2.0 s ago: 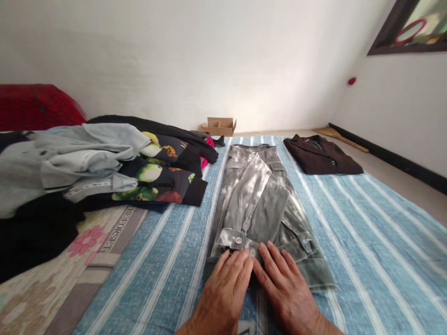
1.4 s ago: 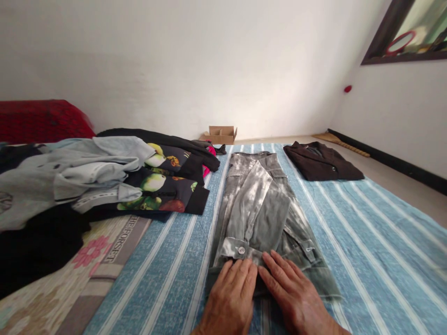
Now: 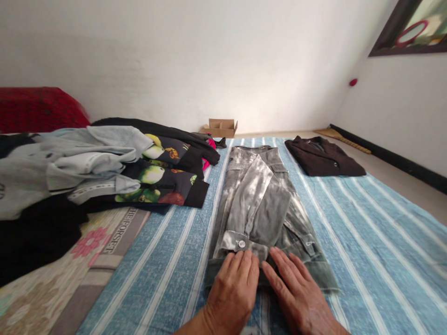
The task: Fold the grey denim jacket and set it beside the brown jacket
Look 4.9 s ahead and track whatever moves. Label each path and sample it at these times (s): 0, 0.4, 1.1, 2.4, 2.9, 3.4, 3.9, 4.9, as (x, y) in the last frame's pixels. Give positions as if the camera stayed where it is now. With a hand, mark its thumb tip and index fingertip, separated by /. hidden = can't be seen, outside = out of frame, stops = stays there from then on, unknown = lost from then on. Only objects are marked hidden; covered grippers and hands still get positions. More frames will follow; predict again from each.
grey denim jacket: (261, 207) (261, 207) (263, 210) hidden (275, 191) (258, 185) (260, 185) (260, 179)
left hand: (252, 280)/(259, 260) (252, 276)/(259, 258) (242, 272)/(251, 253) unknown
right hand: (281, 289)/(263, 267) (301, 284)/(283, 261) (288, 285)/(277, 260) unknown

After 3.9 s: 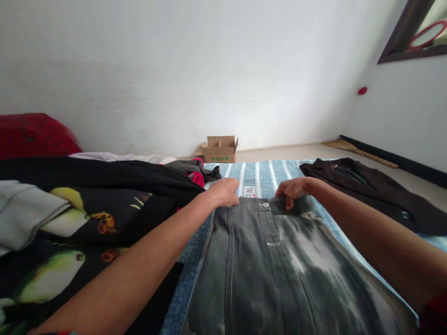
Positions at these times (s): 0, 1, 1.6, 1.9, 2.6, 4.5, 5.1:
grey denim jacket: (283, 264) (282, 265) (279, 262) (277, 261) (281, 268) (285, 270) (285, 275)
left hand: (237, 206)/(238, 200) (310, 258)/(286, 230) (317, 263)/(292, 237) (315, 266)/(292, 239) (228, 268)/(224, 256) (227, 318)/(223, 297) (223, 326)/(215, 293)
right hand: (289, 212)/(282, 211) (403, 290)/(354, 262) (357, 301)/(338, 269) (348, 279)/(337, 249) (292, 267)/(286, 246) (251, 301)/(264, 247) unknown

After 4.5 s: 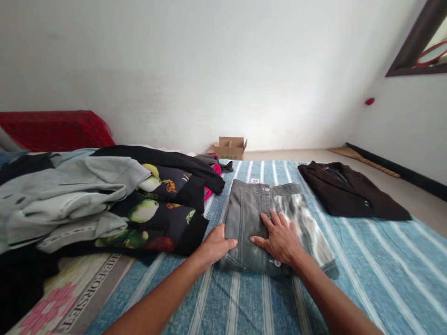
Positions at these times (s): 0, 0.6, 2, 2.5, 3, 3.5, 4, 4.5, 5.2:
left hand: (237, 241)/(234, 234) (236, 240)/(229, 233) (259, 208)/(248, 196) (265, 204)/(254, 191) unknown

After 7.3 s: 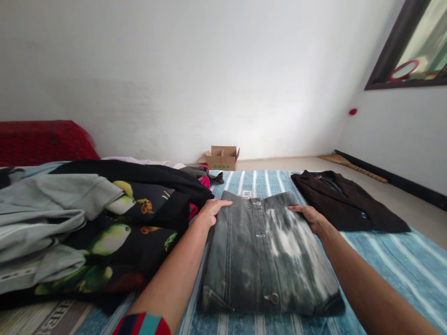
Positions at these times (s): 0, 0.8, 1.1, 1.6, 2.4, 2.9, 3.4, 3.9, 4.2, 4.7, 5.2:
grey denim jacket: (267, 251) (273, 211) (272, 279) (268, 271) stops
left hand: (233, 205)/(230, 203) (203, 239)/(211, 199) outside/(227, 331) outside (287, 330)/(287, 320) outside/(287, 302) outside/(292, 295) outside/(289, 301) outside/(288, 299) outside/(282, 304) (254, 325)/(258, 290)
right hand: (288, 209)/(288, 211) (352, 252)/(344, 226) outside outside/(312, 319) outside/(298, 331) (301, 313)/(294, 316) (270, 284)/(270, 289) (277, 290)/(275, 300) (279, 291)/(269, 295) (278, 289)/(267, 286) (277, 290)/(267, 287)

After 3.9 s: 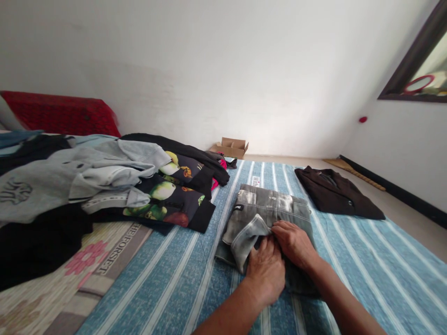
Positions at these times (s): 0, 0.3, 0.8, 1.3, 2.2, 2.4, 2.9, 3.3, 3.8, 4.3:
left hand: (282, 259)/(283, 242) (282, 257)/(282, 240) (280, 260)/(278, 242) (261, 241)/(264, 225) (263, 223)/(257, 221) (262, 222)/(258, 220) (264, 226)/(261, 224) (265, 227)/(262, 224) (265, 228)/(263, 223) (259, 227)/(258, 218)
right hand: (276, 232)/(273, 240) (277, 233)/(269, 237) (276, 233)/(268, 233) (275, 234)/(268, 233) (275, 235)/(269, 233) (274, 235)/(269, 234) (274, 236)/(269, 224) (274, 235)/(263, 227) (271, 232)/(264, 234) (271, 231)/(264, 234)

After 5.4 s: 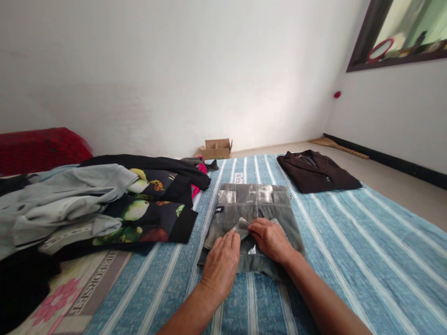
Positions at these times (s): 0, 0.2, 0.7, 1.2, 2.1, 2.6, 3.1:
left hand: (228, 249)/(241, 237) (226, 252)/(242, 236) (220, 263)/(239, 235) (240, 250)/(246, 232) (247, 244)/(248, 228) stops
right hand: (252, 231)/(248, 236) (252, 231)/(248, 236) (252, 232)/(248, 236) (252, 232)/(246, 236) (259, 234)/(247, 231) (261, 221)/(255, 221) (265, 236)/(259, 235)

